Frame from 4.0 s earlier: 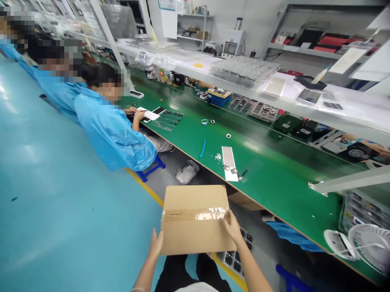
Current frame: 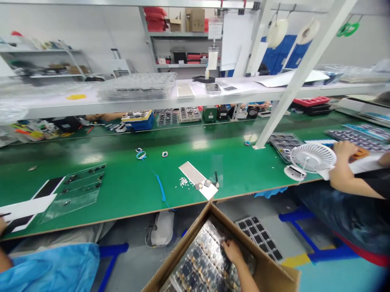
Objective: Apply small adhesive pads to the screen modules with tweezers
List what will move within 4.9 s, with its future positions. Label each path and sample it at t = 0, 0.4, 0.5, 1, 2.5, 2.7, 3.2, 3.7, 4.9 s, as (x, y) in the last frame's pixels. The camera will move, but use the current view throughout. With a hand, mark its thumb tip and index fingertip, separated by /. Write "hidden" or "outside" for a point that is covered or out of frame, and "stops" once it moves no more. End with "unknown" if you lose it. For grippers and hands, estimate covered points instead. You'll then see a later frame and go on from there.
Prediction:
brown cardboard box: (214, 264) (214, 264) (214, 264) (214, 264) (214, 264) (214, 264) (214, 264) (209, 258) (212, 256)
wrapped stack of clear screen-module trays: (207, 266) (206, 269) (205, 273) outside (114, 200) (118, 198) (117, 193) stops
right hand: (223, 240)/(225, 241) (221, 239)/(223, 242) (221, 238)/(224, 240) (238, 225)/(241, 231) (61, 223)/(81, 221) (72, 214)/(89, 213) (196, 258)/(223, 260) outside unknown

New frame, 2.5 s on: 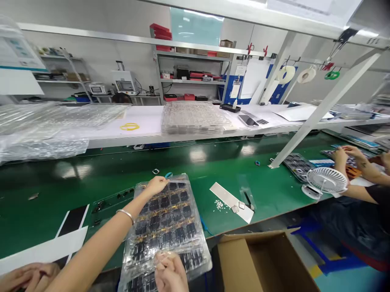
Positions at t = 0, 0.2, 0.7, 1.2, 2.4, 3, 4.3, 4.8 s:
brown cardboard box: (263, 266) (263, 266) (263, 266) outside outside outside (337, 250) outside
wrapped stack of clear screen-module trays: (165, 231) (163, 228) (160, 222) stops
left hand: (170, 179)/(166, 181) (171, 179)/(168, 181) (208, 202)/(207, 194) outside (231, 257)/(228, 248) outside (298, 246)/(299, 247) (287, 286)/(283, 278)
right hand: (156, 269)/(167, 264) (155, 257)/(163, 253) outside/(304, 290) outside unknown

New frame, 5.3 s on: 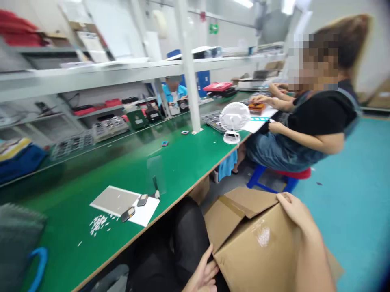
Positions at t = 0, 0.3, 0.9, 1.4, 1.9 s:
brown cardboard box: (259, 243) (230, 211) (219, 210) (204, 213) (234, 224)
left hand: (212, 291)/(216, 245) (195, 255)/(199, 227) (188, 245)/(190, 221) (183, 225)/(175, 214) (211, 256)/(202, 230)
right hand: (279, 197)/(277, 200) (245, 172)/(246, 177) (219, 171)/(223, 172) (207, 171)/(208, 169) (249, 182)/(251, 183)

